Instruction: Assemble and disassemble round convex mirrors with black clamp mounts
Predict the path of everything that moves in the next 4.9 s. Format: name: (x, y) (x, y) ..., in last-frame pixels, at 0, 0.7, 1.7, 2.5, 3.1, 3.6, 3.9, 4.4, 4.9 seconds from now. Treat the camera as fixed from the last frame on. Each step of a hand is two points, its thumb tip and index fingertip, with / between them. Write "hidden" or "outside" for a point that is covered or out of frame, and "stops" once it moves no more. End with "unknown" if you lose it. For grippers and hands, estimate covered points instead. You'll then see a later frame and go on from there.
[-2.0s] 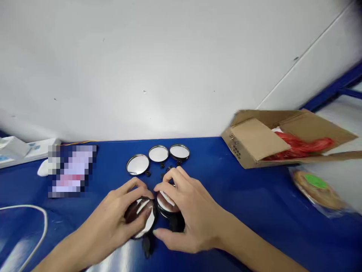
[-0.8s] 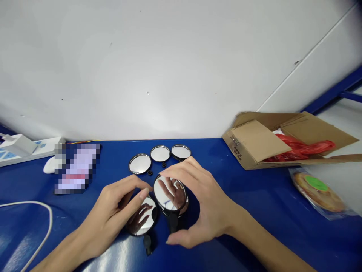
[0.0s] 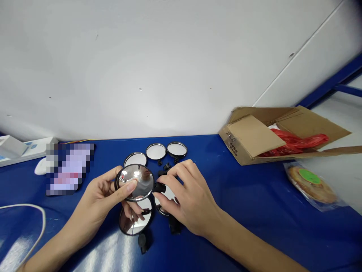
round convex mirror: (135, 182) (136, 192) (124, 177) (130, 176) (130, 176) (130, 177) (132, 178) (134, 171) (156, 149)
black clamp mount: (160, 187) hidden (181, 159) (176, 173) hidden hidden hidden hidden hidden
left hand: (138, 182)/(137, 188) (149, 199)/(144, 195) (134, 172)/(130, 179) (140, 178)/(138, 172) (141, 177)/(139, 173) (141, 178)/(139, 173) (143, 179)/(141, 173) (137, 175)/(140, 172) (142, 186)/(140, 188)
right hand: (156, 189)/(160, 184) (156, 195)/(162, 198) (178, 160)/(174, 160) (180, 163)/(178, 162) (174, 171)/(162, 167) (172, 173)/(161, 176) (167, 175)/(159, 173) (152, 175)/(153, 178) (159, 156)/(164, 163)

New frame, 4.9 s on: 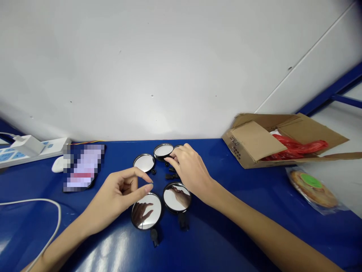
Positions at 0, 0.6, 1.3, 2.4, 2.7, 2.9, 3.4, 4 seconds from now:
round convex mirror: (147, 211) (147, 211) (149, 190) (143, 189) (142, 196) (136, 194) (138, 182) (140, 185)
black clamp mount: (154, 235) (155, 235) (163, 211) (161, 214) (160, 215) (164, 221) (179, 174) (170, 176)
left hand: (154, 184)/(151, 186) (140, 238)/(156, 192) (149, 206)/(150, 168) (163, 192)/(151, 177) (154, 219)/(154, 190) (149, 217)/(146, 191) (157, 183)/(146, 175) (159, 188)/(149, 179)
right hand: (166, 157)/(171, 164) (165, 159)/(174, 166) (166, 208)/(170, 199) (161, 198)/(166, 199) (165, 205)/(168, 214) (160, 224)/(167, 221) (181, 166)/(178, 163) (175, 174)/(173, 173)

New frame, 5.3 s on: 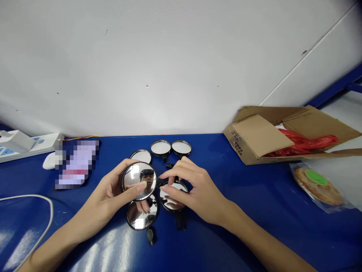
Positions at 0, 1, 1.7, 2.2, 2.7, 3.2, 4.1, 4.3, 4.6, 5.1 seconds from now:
round convex mirror: (139, 181) (146, 155) (140, 157) stops
round convex mirror: (174, 196) (174, 196) (174, 196) (174, 196) (174, 196) (173, 201) (160, 201) (148, 176) (149, 186) (143, 207)
black clamp mount: (179, 219) (179, 219) (179, 219) (179, 219) (179, 219) (180, 228) (166, 233) (171, 188) (171, 193) (163, 226)
left hand: (148, 183)/(148, 173) (152, 200)/(147, 206) (137, 260)/(156, 207) (138, 235)/(151, 201) (140, 241)/(153, 204) (140, 247)/(155, 205) (159, 195)/(158, 201) (149, 178)/(149, 180) (156, 188)/(154, 191) (155, 210)/(152, 207)
right hand: (162, 187)/(162, 182) (154, 165)/(159, 166) (154, 166)/(156, 167) (167, 240)/(161, 188) (170, 244)/(163, 190) (172, 256)/(160, 195) (151, 245)/(159, 191) (170, 188)/(177, 176) (166, 193)/(169, 190) (161, 231)/(169, 229)

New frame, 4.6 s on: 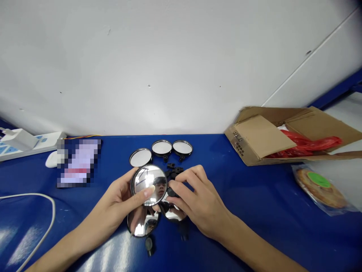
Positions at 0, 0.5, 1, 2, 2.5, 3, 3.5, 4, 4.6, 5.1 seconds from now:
round convex mirror: (149, 185) (143, 207) (135, 185) (139, 178) (138, 179) (141, 179) (146, 185) (167, 158) (185, 145) (182, 145)
black clamp mount: (171, 193) (164, 225) (193, 165) (181, 177) (181, 177) (181, 177) hidden hidden hidden hidden
left hand: (156, 188)/(154, 191) (155, 210)/(152, 206) (143, 182)/(142, 185) (145, 178)/(144, 180) (146, 181)/(145, 181) (149, 183)/(148, 181) (154, 188)/(153, 182) (149, 184)/(151, 166) (151, 184)/(152, 168) (152, 185)/(154, 170)
right hand: (167, 193)/(170, 190) (161, 231)/(170, 228) (189, 167)/(181, 164) (188, 167)/(189, 172) (190, 169)/(184, 172) (191, 168)/(183, 164) (170, 195)/(166, 190) (185, 172)/(182, 169) (192, 152)/(193, 155) (187, 153)/(189, 156)

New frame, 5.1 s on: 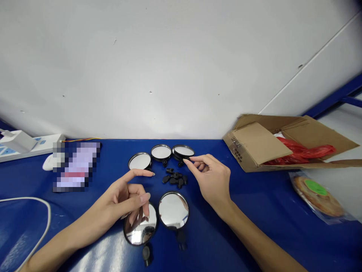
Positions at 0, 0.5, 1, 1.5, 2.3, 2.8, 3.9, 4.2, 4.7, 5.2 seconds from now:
round convex mirror: (174, 210) (174, 210) (174, 210) (174, 210) (174, 210) (173, 208) (147, 208) (146, 231) (142, 211) (142, 197)
black clamp mount: (181, 237) (181, 237) (181, 237) (181, 237) (181, 237) (181, 238) (175, 244) (173, 246) (176, 181) hidden
left hand: (152, 191)/(153, 175) (153, 191)/(154, 177) (151, 189)/(153, 175) (151, 189)/(153, 176) (151, 189)/(153, 177) (152, 190)/(154, 181) (161, 208)/(157, 208) (159, 235)/(151, 231) (157, 210)/(152, 212) (155, 193)/(151, 196)
right hand: (187, 159)/(189, 161) (185, 158)/(187, 162) (187, 158)/(188, 165) (163, 222)/(166, 193) (184, 268)/(163, 201) (181, 259)/(163, 192) (164, 214)/(174, 219) (163, 260)/(181, 263) (179, 183)/(173, 176) (168, 187)/(170, 183)

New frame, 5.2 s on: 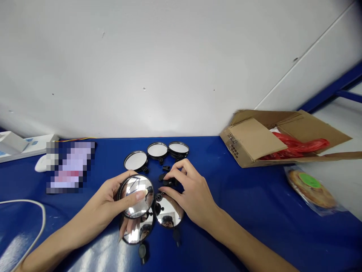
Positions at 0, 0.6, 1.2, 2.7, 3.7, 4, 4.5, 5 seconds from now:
round convex mirror: (136, 196) (137, 194) (157, 151) (157, 148) stops
round convex mirror: (169, 209) (169, 209) (169, 209) (168, 210) (137, 183) (139, 183) (140, 195) (139, 208)
black clamp mount: (177, 236) (177, 236) (177, 236) hidden (158, 194) (159, 195) (156, 215) (157, 233)
left hand: (150, 191)/(147, 195) (151, 192)/(148, 188) (148, 195)/(147, 179) (152, 198)/(153, 198) (147, 190)/(144, 187) (147, 187)/(144, 186) (145, 197)/(147, 189) (143, 212)/(142, 212)
right hand: (164, 185)/(166, 181) (161, 201)/(158, 194) (169, 162)/(171, 161) (168, 218)/(183, 219) (157, 192)/(158, 193) (158, 195)/(158, 190) (154, 219)/(158, 216) (154, 249)/(149, 236)

